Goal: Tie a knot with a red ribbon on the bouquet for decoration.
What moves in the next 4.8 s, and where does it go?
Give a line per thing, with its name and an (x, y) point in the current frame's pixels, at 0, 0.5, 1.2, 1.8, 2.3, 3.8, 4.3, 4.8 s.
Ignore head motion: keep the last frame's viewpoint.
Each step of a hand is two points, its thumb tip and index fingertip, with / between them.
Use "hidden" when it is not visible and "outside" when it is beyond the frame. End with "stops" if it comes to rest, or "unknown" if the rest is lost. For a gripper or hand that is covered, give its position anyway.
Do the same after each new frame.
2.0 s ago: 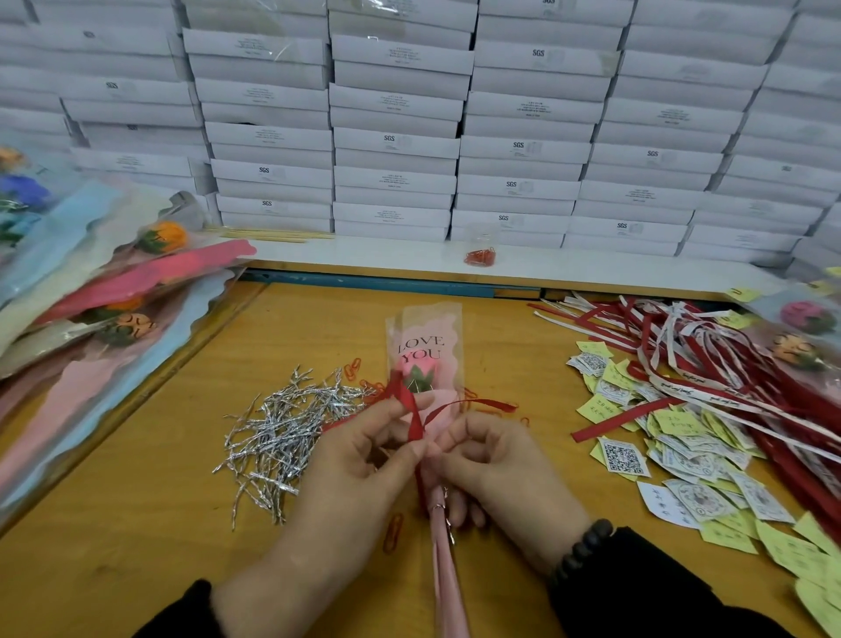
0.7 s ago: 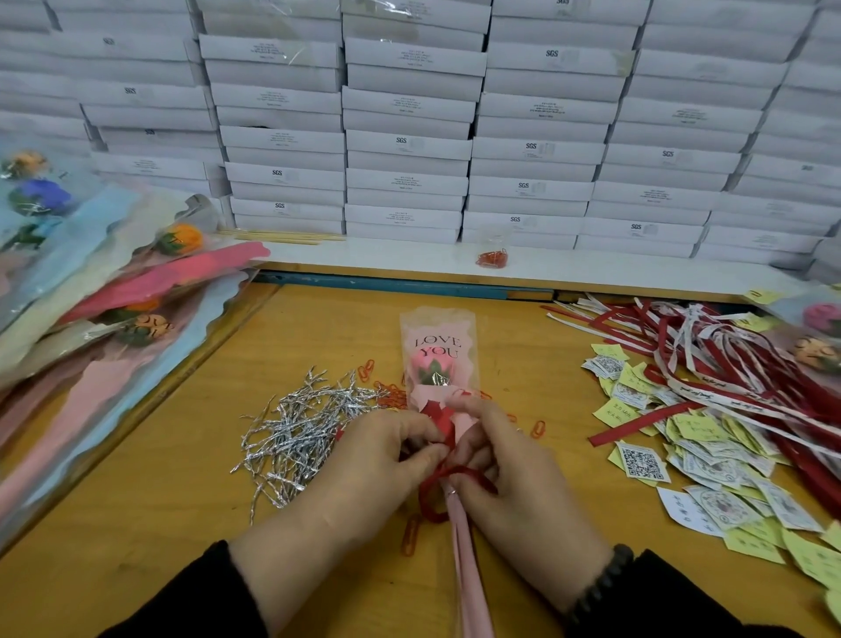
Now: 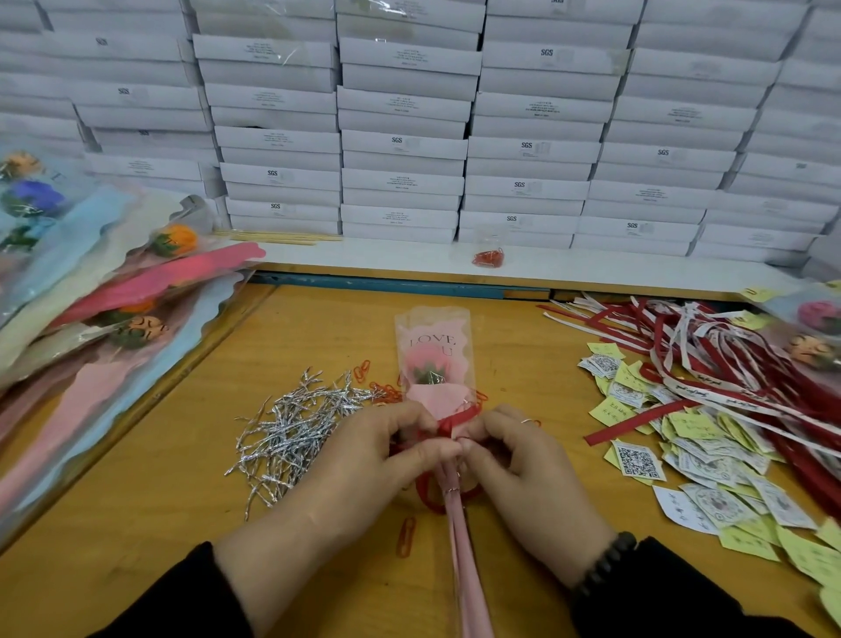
red ribbon: (447, 431) (442, 438) (446, 434) (451, 459) (458, 472) (453, 471) (466, 476) (442, 469)
left hand: (464, 445)/(448, 457) (439, 421)/(422, 463) (431, 422)/(424, 448) (427, 448)/(407, 457) (401, 460)/(374, 461) (443, 459)/(429, 479) (436, 468)/(420, 477) (421, 424)/(434, 431)
right hand: (451, 436)/(451, 447) (442, 458)/(449, 472) (484, 416)/(482, 433) (526, 455)/(534, 471) (574, 478)/(587, 484) (461, 472)/(470, 478) (468, 462)/(472, 457) (426, 476)/(455, 482)

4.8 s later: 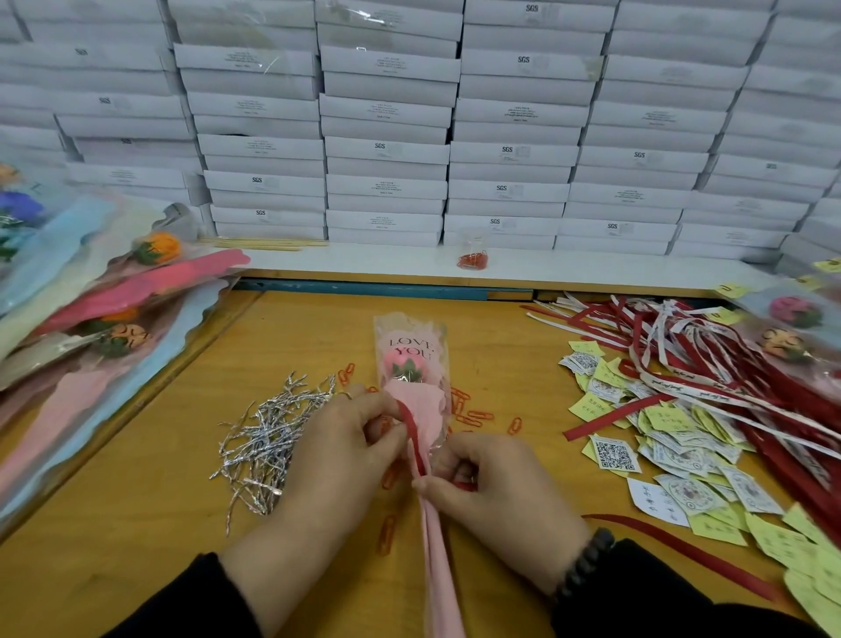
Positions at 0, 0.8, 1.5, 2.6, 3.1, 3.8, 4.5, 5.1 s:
pink rose bouquet in pink wrap: (420, 418) (416, 417) (415, 414) (401, 403) (400, 412) (401, 416) (395, 417) (395, 419)
red ribbon: (422, 467) (415, 468) (423, 454) (420, 449) (430, 464) (430, 462) (423, 472) (420, 470)
left hand: (402, 424)/(413, 430) (409, 399)/(410, 469) (439, 434)/(424, 481) (417, 457)/(424, 469) (431, 458)/(421, 481) (391, 455)/(375, 474) (361, 462)/(348, 474) (377, 436)/(348, 462)
right hand: (406, 474)/(435, 479) (444, 440)/(458, 494) (441, 464)/(416, 447) (422, 462)/(402, 425) (430, 457)/(428, 465) (476, 451)/(473, 459) (483, 467)/(491, 481) (451, 445)/(471, 458)

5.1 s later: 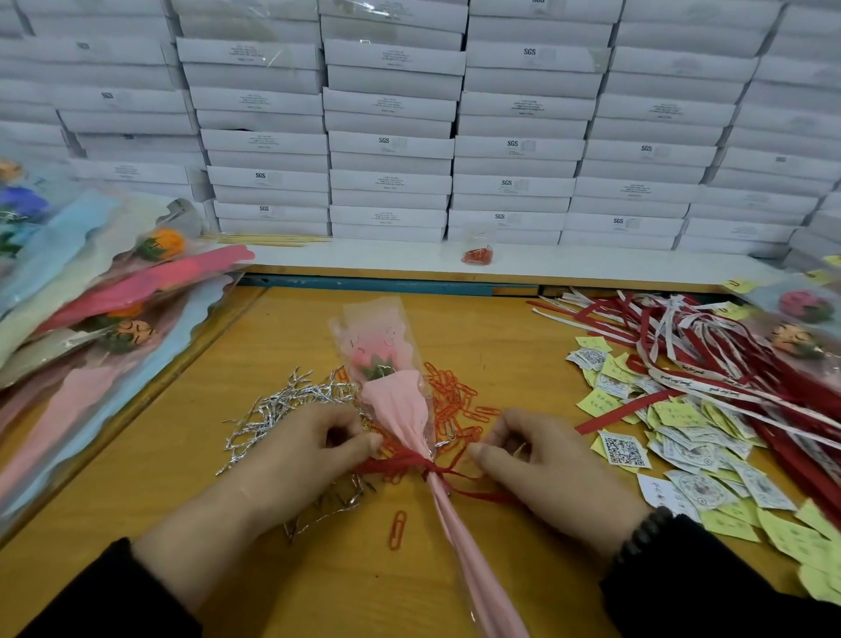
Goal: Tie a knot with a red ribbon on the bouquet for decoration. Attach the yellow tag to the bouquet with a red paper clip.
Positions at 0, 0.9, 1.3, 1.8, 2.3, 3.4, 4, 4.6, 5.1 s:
pink rose bouquet in pink wrap: (403, 414) (402, 413) (395, 410) (399, 486) (340, 541) (346, 559) (331, 550) stops
red ribbon: (428, 466) (406, 441) (372, 463) (313, 562) (230, 595) hidden hidden hidden hidden
yellow tag with QR code back: (624, 450) (624, 450) (624, 450) (624, 450) (624, 450) (624, 450) (624, 450) (606, 444) (608, 433)
left hand: (385, 431)/(356, 457) (389, 370)/(364, 397) (379, 417)/(365, 383) (364, 543)/(391, 454) (418, 473)/(400, 455) (431, 393)/(435, 407) (395, 377)/(400, 389) (391, 385)/(398, 395) (393, 386)/(395, 399)
right hand: (460, 441)/(480, 453) (403, 461)/(439, 488) (387, 445)/(422, 491) (470, 395)/(473, 413) (426, 418)/(429, 432) (449, 413)/(458, 419) (612, 438)/(626, 430) (596, 445)/(590, 430) (588, 425)/(587, 425)

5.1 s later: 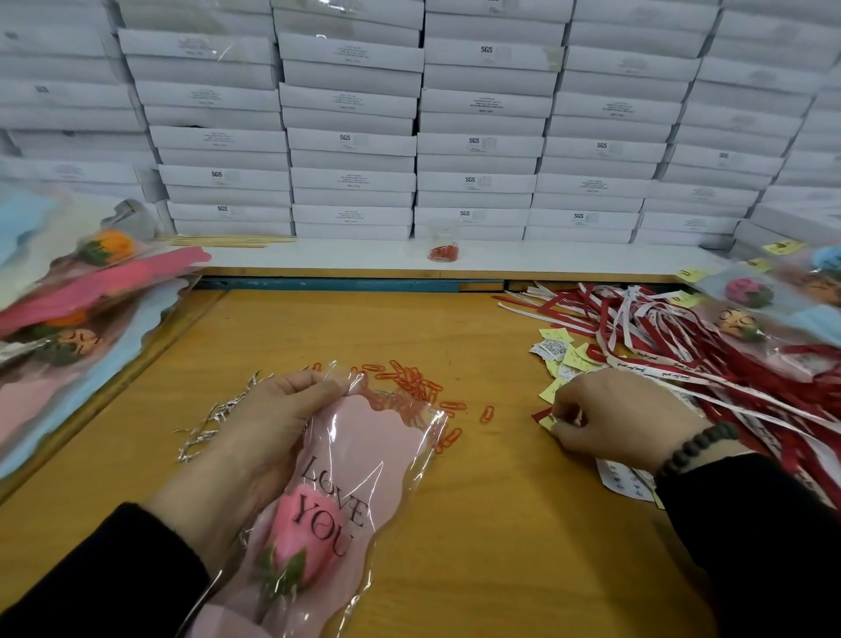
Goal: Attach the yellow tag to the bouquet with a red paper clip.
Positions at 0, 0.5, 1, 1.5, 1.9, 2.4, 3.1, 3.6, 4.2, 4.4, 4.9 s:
pink rose bouquet in pink wrap: (292, 559) (293, 556) (304, 547) (308, 546) (315, 547) (314, 548) (305, 545) stops
yellow tag with QR code back: (568, 421) (550, 370) (396, 369) (393, 368) (343, 389) (363, 387) (358, 385) (354, 394) stops
left hand: (353, 385)/(356, 398) (359, 384)/(363, 395) (360, 383)/(365, 392) (363, 385)/(363, 396) (373, 395)/(379, 390) (361, 375)/(373, 396) (358, 380)/(367, 390) (361, 378)/(358, 393) stops
right hand: (550, 414)/(549, 415) (561, 353)/(536, 344) (403, 355)/(396, 356) (401, 347)/(382, 352) (335, 377)/(347, 348) (357, 361)/(354, 366) (362, 382)/(364, 381) (359, 385)/(362, 385) (440, 385)/(437, 383) (434, 406)/(433, 401) (433, 396)/(433, 402)

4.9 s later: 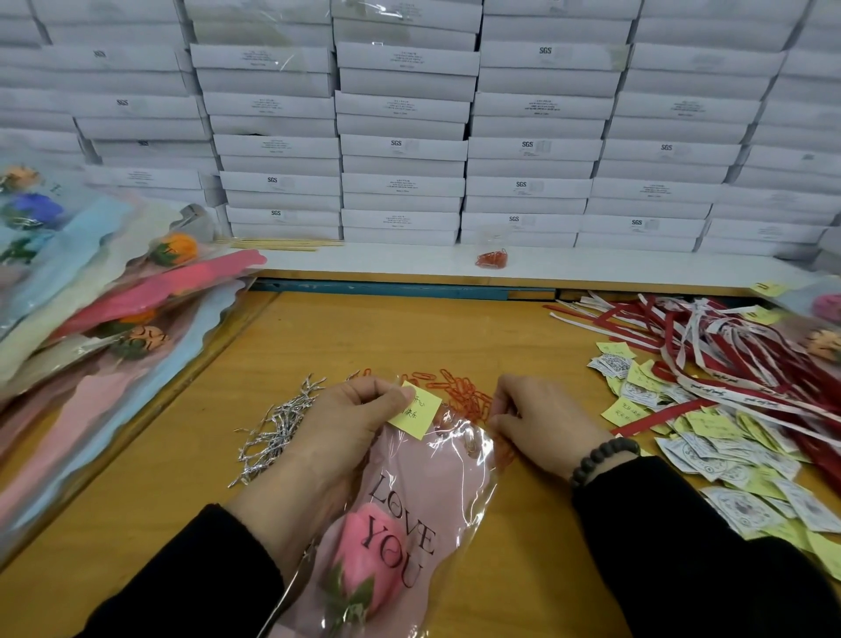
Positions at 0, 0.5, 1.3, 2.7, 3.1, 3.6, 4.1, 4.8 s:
pink rose bouquet in pink wrap: (363, 566) (365, 564) (371, 574) (368, 575) (367, 571) (402, 554) (395, 509) (431, 426)
red ribbon: hidden hidden hidden hidden hidden hidden (301, 615) (405, 499)
yellow tag with QR code back: (415, 410) (419, 411) (430, 416) (426, 417) (422, 414) (470, 372) (451, 332) (454, 285)
red paper clip: (489, 421) (461, 384) (438, 386) (432, 392) (424, 393) (477, 362) (455, 324) (455, 283)
left hand: (416, 394)/(413, 407) (421, 393)/(417, 407) (432, 398)/(427, 410) (430, 397)/(428, 408) (423, 390)/(419, 405) (455, 416)/(465, 447) (425, 418)/(434, 428) (443, 450)/(458, 436)
right hand: (487, 410)/(488, 416) (466, 372)/(462, 362) (440, 384)/(435, 380) (429, 381)/(436, 390) (423, 389)/(424, 383) (485, 362)/(488, 371) (474, 363)/(504, 419) (486, 350)/(477, 376)

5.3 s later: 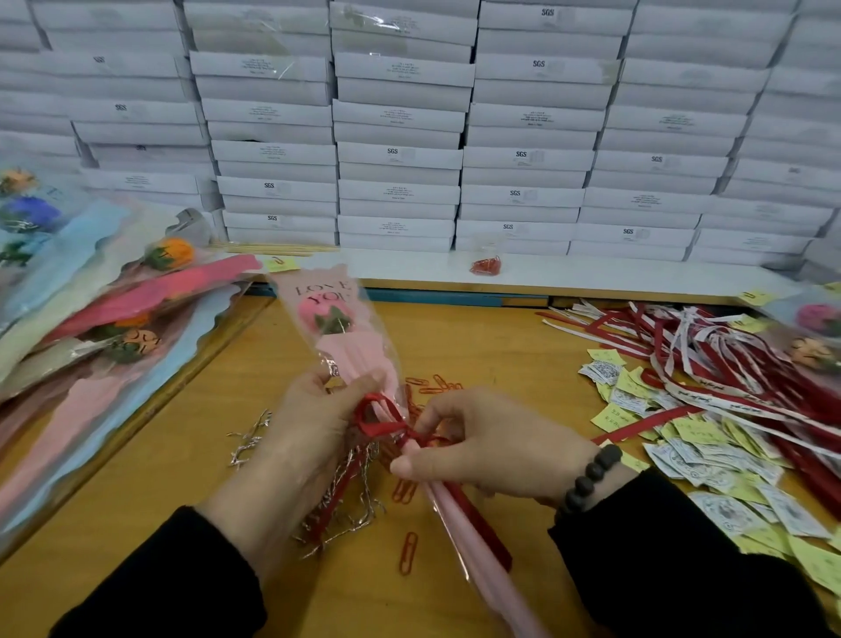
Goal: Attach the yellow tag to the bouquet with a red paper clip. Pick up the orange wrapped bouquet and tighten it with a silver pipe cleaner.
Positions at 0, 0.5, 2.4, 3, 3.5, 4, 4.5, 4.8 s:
pink rose bouquet in pink wrap: (371, 381) (414, 334) hidden hidden hidden hidden hidden hidden
red ribbon: (405, 430) (460, 368) hidden hidden hidden hidden hidden hidden
orange rose bouquet in pink wrap: (92, 397) (92, 397) (92, 397) (92, 397) (109, 384) (124, 372) (356, 341) (454, 372)
right hand: (379, 460)/(402, 451) (470, 381)/(471, 379) unknown

